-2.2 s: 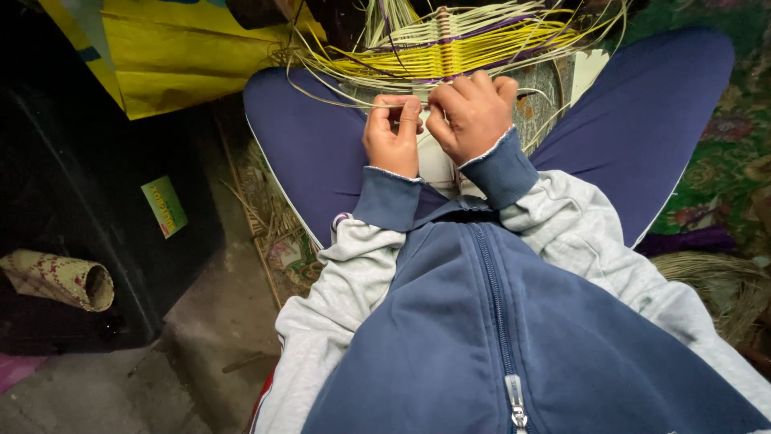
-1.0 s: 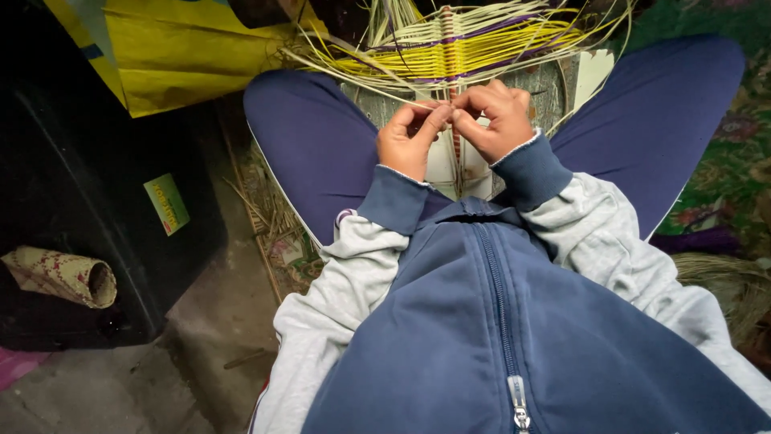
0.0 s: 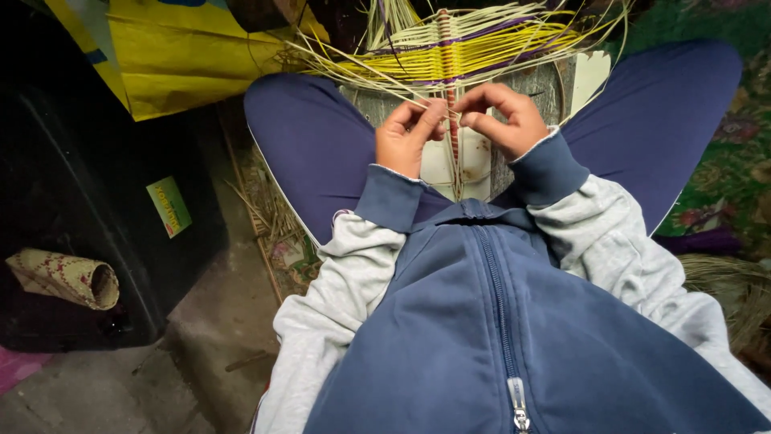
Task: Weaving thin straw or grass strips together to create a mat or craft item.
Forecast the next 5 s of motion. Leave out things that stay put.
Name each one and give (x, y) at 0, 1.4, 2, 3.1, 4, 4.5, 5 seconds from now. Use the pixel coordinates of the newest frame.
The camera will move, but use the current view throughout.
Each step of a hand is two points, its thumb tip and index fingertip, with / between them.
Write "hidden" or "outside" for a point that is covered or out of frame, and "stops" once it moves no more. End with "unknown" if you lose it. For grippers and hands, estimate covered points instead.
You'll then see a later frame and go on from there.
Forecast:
pale straw strip: (422, 106) (428, 120) (430, 110) (434, 111) (433, 103) (426, 102) (438, 98)
left hand: (441, 107)/(439, 103) (453, 128)/(445, 123) (421, 104)/(417, 108) (428, 103)/(422, 110) (435, 106)/(433, 104) (431, 105)/(425, 106) (442, 107)/(442, 96)
right hand: (462, 121)/(457, 114) (464, 100)/(480, 93) (455, 124)/(450, 119) (444, 117)/(444, 114) (453, 114)/(451, 104) (474, 109)/(459, 102) (459, 105)/(458, 99)

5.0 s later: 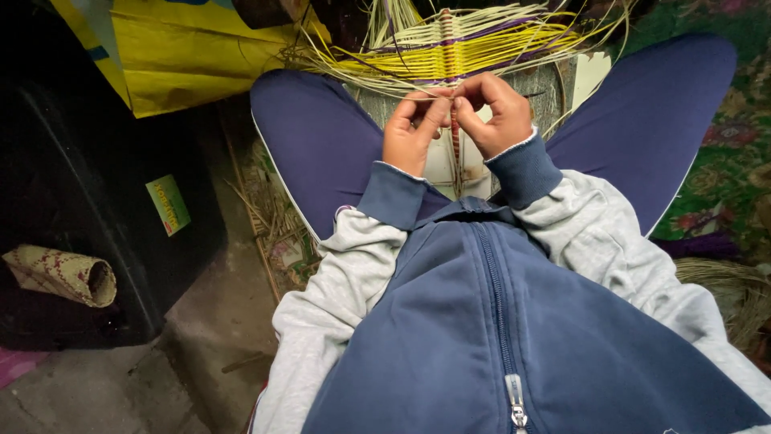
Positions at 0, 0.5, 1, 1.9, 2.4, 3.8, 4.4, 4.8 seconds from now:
pale straw strip: (440, 98) (445, 99) (442, 99) (452, 87) (455, 104) (478, 82) (419, 97) (466, 86)
left hand: (444, 106)/(444, 96) (443, 108)/(444, 103) (434, 110)/(437, 102) (379, 95)/(382, 86) (451, 113)/(455, 108) (420, 98)/(421, 100) (420, 99)/(422, 102) (409, 96)/(411, 94)
right hand: (461, 105)/(460, 99) (455, 108)/(462, 106) (451, 109)/(461, 109) (512, 90)/(517, 93) (464, 117)/(472, 116) (491, 82)/(500, 89) (459, 99)/(467, 50) (485, 84)/(489, 88)

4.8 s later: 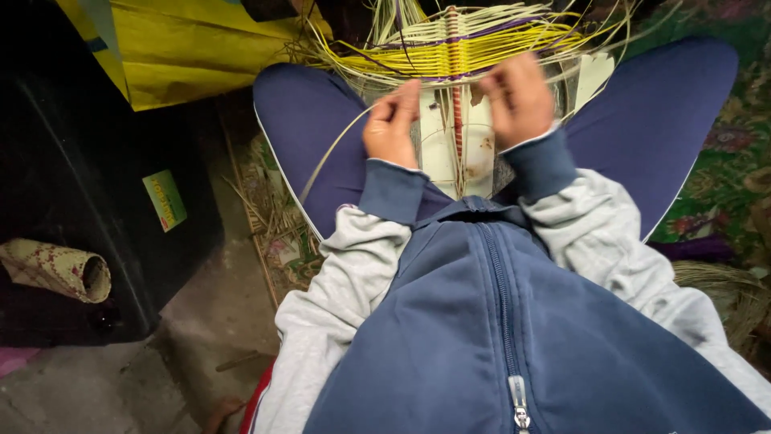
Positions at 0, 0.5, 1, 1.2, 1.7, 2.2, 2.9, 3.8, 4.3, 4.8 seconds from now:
pale straw strip: (470, 82) (530, 65) (524, 80) (529, 79) (545, 82) (555, 85) (565, 90) stops
left hand: (412, 92)/(413, 89) (379, 89)/(384, 91) (430, 94)/(431, 83) (435, 95)/(440, 86) (442, 97)/(440, 90) (428, 103)/(435, 106) (439, 100)/(450, 103) (444, 103)/(460, 103) (445, 111)/(449, 104) (439, 111)/(449, 102)
right hand: (489, 80)/(493, 84) (650, 29)/(654, 38) (459, 95)/(457, 81) (469, 89)/(471, 87) (485, 84)/(497, 47) (510, 86)/(515, 85) (502, 95)/(504, 99) (494, 99)/(498, 101) (483, 102)/(490, 99) (478, 101)/(484, 100)

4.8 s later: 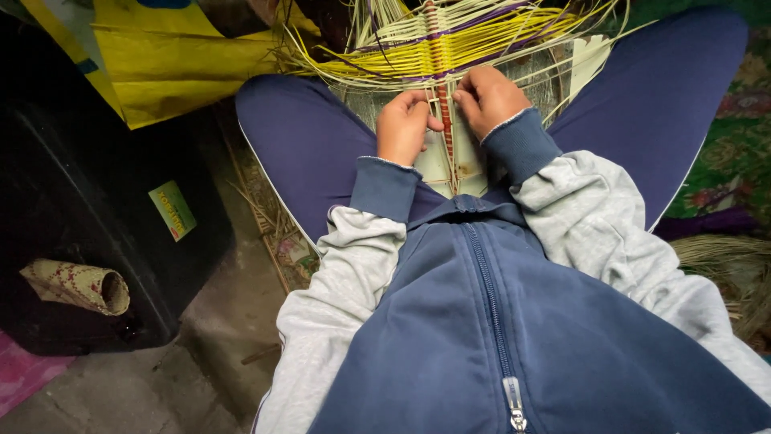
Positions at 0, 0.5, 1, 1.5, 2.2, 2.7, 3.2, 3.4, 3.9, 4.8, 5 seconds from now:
pale straw strip: (548, 75) (543, 72) (541, 75) (530, 79) (506, 84) (474, 90) (456, 88) (448, 88) (434, 95) stops
left hand: (422, 108)/(433, 97) (410, 104)/(423, 101) (410, 100)/(408, 98) (415, 99)/(419, 101) (402, 98)/(411, 90) (417, 90)/(417, 94) (394, 92)/(405, 93) (416, 93)/(421, 99) (377, 104)/(394, 105) (423, 97)/(426, 104) (392, 100)/(399, 101)

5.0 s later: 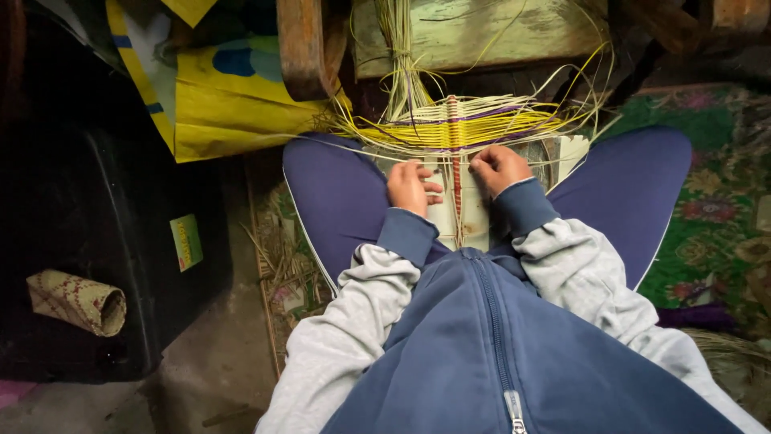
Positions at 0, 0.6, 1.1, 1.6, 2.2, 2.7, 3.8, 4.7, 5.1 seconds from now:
left hand: (411, 162)/(416, 164) (424, 161)/(426, 164) (437, 161)/(439, 168) (425, 158)/(433, 165) (438, 161)/(445, 171) (440, 171)/(445, 168) (437, 149)/(440, 169) (438, 149)/(441, 168) (418, 144)/(422, 155)
right hand: (473, 165)/(476, 162) (472, 165)/(475, 163) (470, 165)/(473, 164) (471, 163)/(473, 162) (479, 157)/(492, 137) (471, 174)/(464, 165) (463, 154)/(471, 153) (451, 152)/(453, 151) (484, 131)/(490, 149)

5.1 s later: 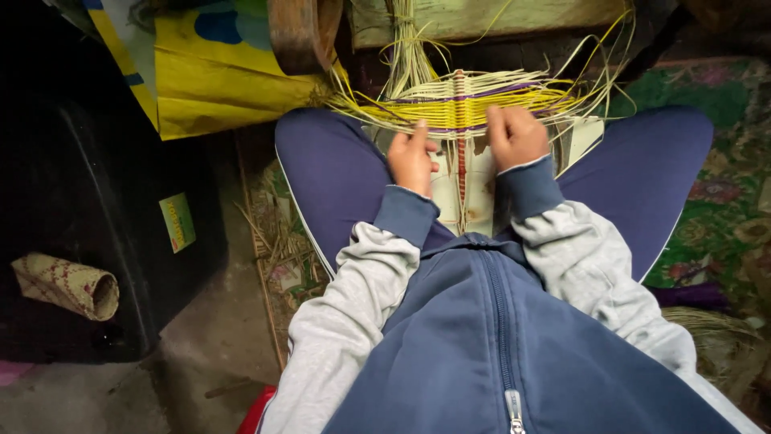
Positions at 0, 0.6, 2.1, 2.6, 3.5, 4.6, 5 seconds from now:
tied bundle of straw strips: (406, 40) (406, 40) outside outside (385, 1) (389, 6) (389, 6)
pale straw strip: hidden hidden hidden hidden (468, 167) (499, 107) (489, 124)
left hand: (419, 123)/(422, 135) (346, 95)/(347, 83) (405, 3)/(398, 12) outside/(430, 3) outside (444, 115)/(448, 106) (447, 118)/(449, 121)
right hand: (491, 111)/(496, 130) (469, 123)/(471, 124) (470, 138)/(470, 129) (464, 93)/(471, 83) (486, 178)/(484, 171) (579, 107)/(611, 69) (515, 118)/(518, 120)

